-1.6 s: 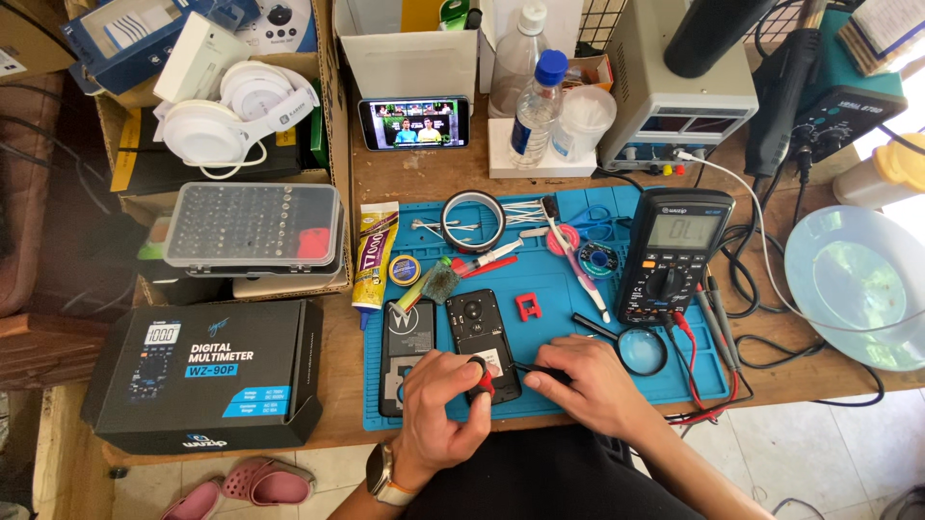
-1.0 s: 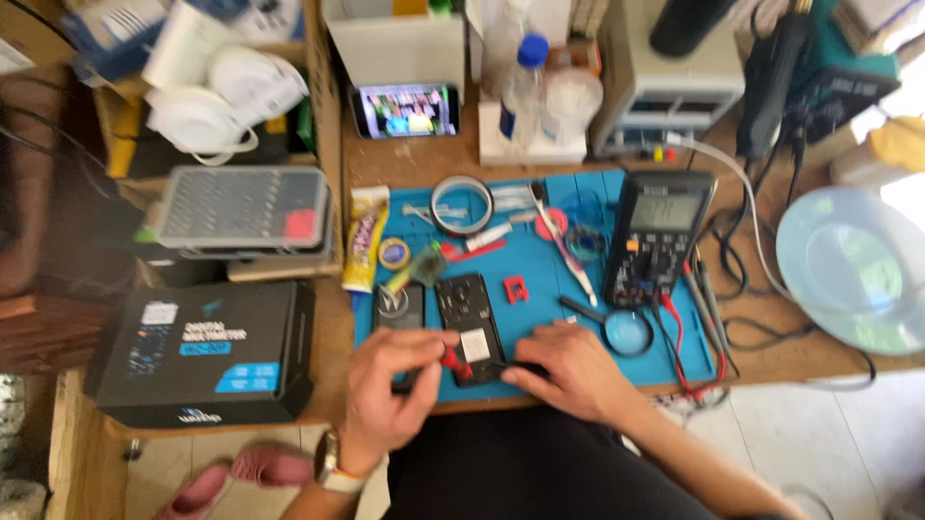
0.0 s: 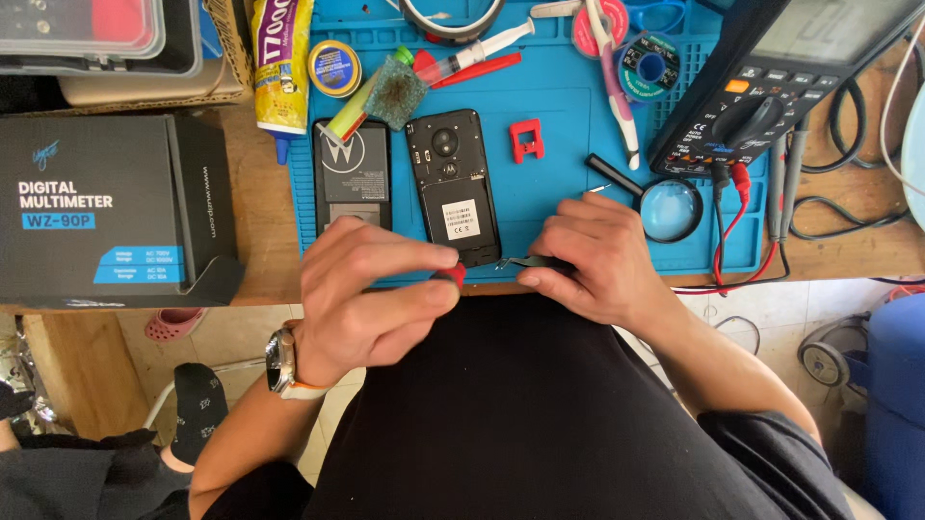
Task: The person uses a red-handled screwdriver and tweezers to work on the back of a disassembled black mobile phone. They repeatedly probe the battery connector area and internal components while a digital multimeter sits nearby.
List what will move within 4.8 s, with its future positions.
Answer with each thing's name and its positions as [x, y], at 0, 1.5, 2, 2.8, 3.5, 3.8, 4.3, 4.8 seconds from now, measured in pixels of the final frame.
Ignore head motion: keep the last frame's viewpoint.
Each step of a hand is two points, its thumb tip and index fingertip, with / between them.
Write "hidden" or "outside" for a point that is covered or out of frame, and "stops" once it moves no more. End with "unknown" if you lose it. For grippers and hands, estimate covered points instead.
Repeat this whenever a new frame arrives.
red and black screwdriver: [451, 276] [442, 265] [446, 270] [414, 262] [421, 267] [433, 286] [440, 274] [445, 272]
black curved tweezers: [546, 263] [559, 249] [562, 249] stops
left hand: [446, 294]/[446, 301] [432, 271]/[430, 268] [451, 291]/[442, 282] [436, 271]/[405, 271] [436, 278]/[410, 289] [448, 297]/[429, 310] [448, 289]/[437, 295] [429, 289]/[430, 278]
right hand: [518, 279]/[535, 265] [529, 260]/[546, 258] [532, 260]/[547, 256] [532, 257]/[549, 256] [533, 257]/[548, 256] [535, 254]/[547, 256] [535, 254]/[550, 258] [541, 257]/[554, 251]

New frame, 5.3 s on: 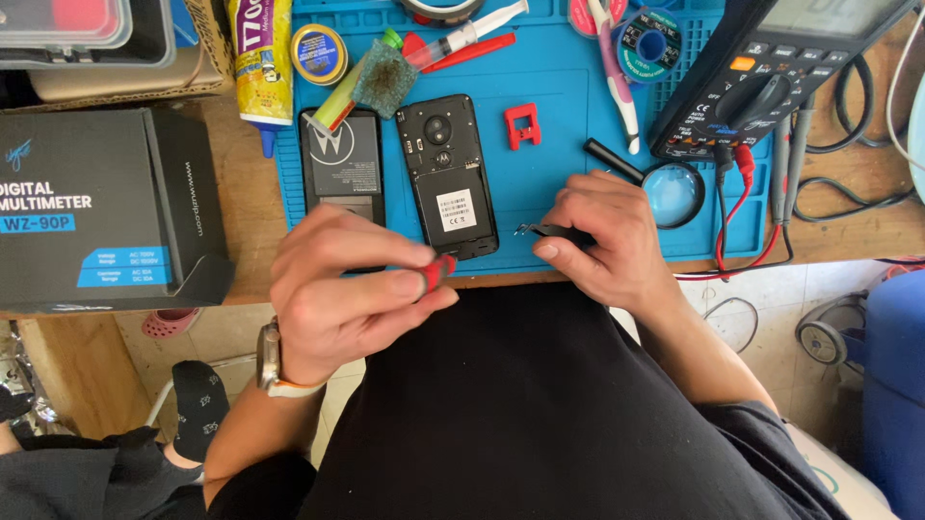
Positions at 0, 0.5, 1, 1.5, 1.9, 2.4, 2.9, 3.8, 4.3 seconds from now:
red and black screwdriver: [434, 273] [443, 274] [437, 281] [466, 284] [477, 261] [457, 277] [467, 263] [513, 219] [477, 231]
black curved tweezers: [567, 234] [568, 233] [553, 217] [507, 202] stops
left hand: [450, 296]/[417, 286] [440, 305]/[437, 290] [468, 295]/[447, 269] [467, 309]/[436, 241] [361, 276]/[345, 253] [339, 252]/[354, 252] [337, 236]/[354, 248] [490, 270]/[494, 231] [485, 250]/[462, 233]
right hand: [540, 247]/[553, 239] [540, 247]/[555, 241] [518, 209]/[546, 198] [439, 298]/[465, 258] [481, 266]/[464, 238] [448, 283]/[447, 256] [459, 267]/[468, 250] [578, 231]/[571, 216] [492, 287]/[508, 265]

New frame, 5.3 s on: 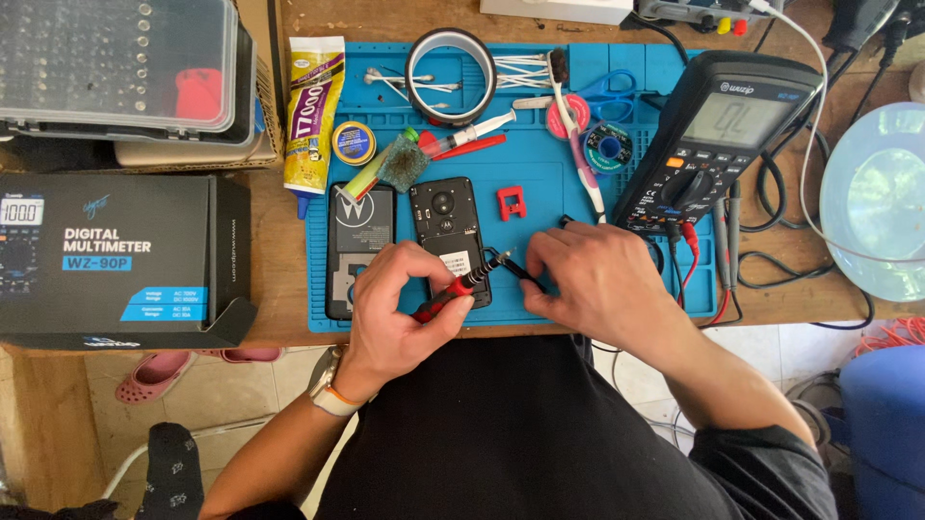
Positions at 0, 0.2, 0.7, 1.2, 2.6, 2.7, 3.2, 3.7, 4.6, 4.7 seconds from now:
red and black screwdriver: [452, 292] [452, 291] [418, 277] [383, 269] [390, 289] stops
black curved tweezers: [523, 274] [531, 261] [547, 264] [565, 255] [547, 262] [548, 264] [523, 268] [510, 267] stops
left hand: [471, 297]/[451, 283] [472, 294]/[450, 282] [430, 282]/[421, 262] [391, 269]/[383, 262] [390, 273]/[392, 290] [395, 285]/[387, 284] [392, 289]/[388, 272] [395, 281]/[391, 268] stops
right hand: [521, 278]/[546, 275] [535, 267]/[549, 269] [548, 269]/[557, 265] [566, 256]/[576, 256] [558, 265]/[555, 252] [553, 273]/[545, 251] [530, 273]/[517, 262] [508, 278]/[509, 257] [502, 278]/[501, 264] [503, 278]/[500, 262]

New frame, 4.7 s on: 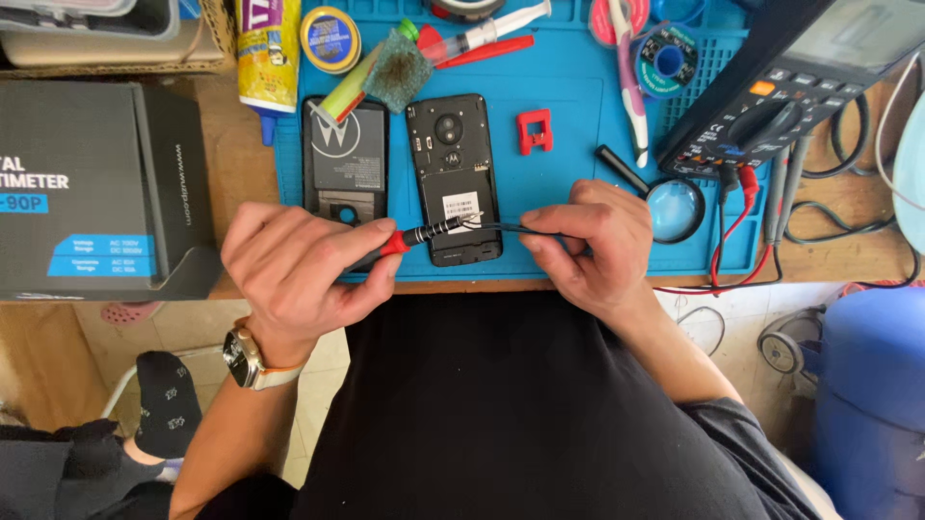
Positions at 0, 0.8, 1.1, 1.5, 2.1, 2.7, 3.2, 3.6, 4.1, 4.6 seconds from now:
red and black screwdriver: [387, 246] [385, 244] [380, 238] [377, 237] [376, 238] [376, 237] [372, 236] [361, 250] [510, 250] [545, 191]
black curved tweezers: [538, 231] [548, 229] [602, 202] [606, 175] [607, 174] [579, 205] [567, 170] stops
left hand: [396, 245]/[393, 226] [396, 244]/[392, 224] [392, 243]/[385, 221] [391, 239]/[381, 219] [388, 241]/[382, 219] [390, 241]/[383, 218] [388, 241]/[381, 216] [377, 260]/[359, 221] [502, 258]/[515, 230] [365, 231]/[364, 217]
right hand: [525, 236]/[523, 216] [536, 230]/[532, 213] [592, 204]/[595, 184] [592, 176]/[600, 164] [591, 176]/[598, 166] [567, 209]/[575, 192] [569, 249]/[570, 235] [572, 262]/[574, 218] [534, 294]/[546, 241] [597, 237]/[611, 179]

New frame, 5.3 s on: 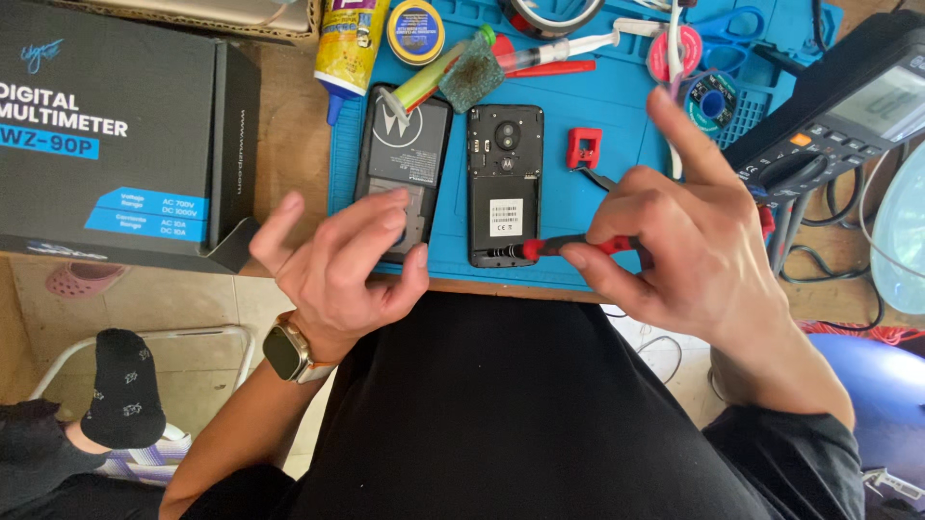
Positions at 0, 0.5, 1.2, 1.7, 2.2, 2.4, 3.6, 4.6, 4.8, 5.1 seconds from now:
red and black screwdriver: [564, 246] [558, 240] [527, 260] [521, 266] [516, 273] [488, 267] [463, 257] [477, 264] [512, 261] [503, 268]
black curved tweezers: [601, 181] [601, 181] [601, 181] [601, 181] [601, 181] [625, 192] [621, 200] [618, 207] stops
left hand: [417, 243]/[398, 218] [420, 227]/[412, 198] [423, 224]/[424, 207] [519, 287]/[537, 279] [505, 285]/[522, 294] [497, 280]/[481, 271] [477, 269]/[457, 264] [503, 274]/[472, 283] [510, 271]/[515, 253] [515, 284]/[508, 268]
right hand: [572, 242]/[607, 230] [557, 234]/[590, 223] [513, 274]/[528, 253] [534, 283]/[526, 259] [636, 210]/[648, 201] [622, 209]/[645, 184] [620, 199]/[630, 181] [614, 196]/[625, 196] stops

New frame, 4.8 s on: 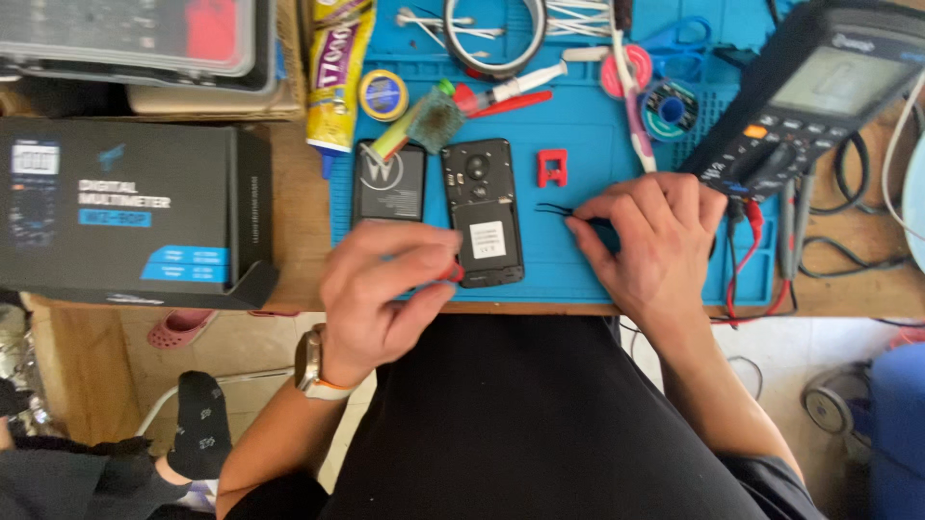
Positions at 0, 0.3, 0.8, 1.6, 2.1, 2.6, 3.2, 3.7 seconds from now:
red and black screwdriver: [449, 272] [443, 279] [425, 287] [432, 276] [422, 278] [424, 281] [427, 286] [409, 286]
left hand: [450, 281]/[449, 264] [456, 293]/[447, 279] [456, 286]/[448, 259] [435, 288]/[427, 272] [452, 279]/[411, 293] [437, 285]/[452, 268] [437, 301]/[412, 309] [426, 293]/[401, 309]

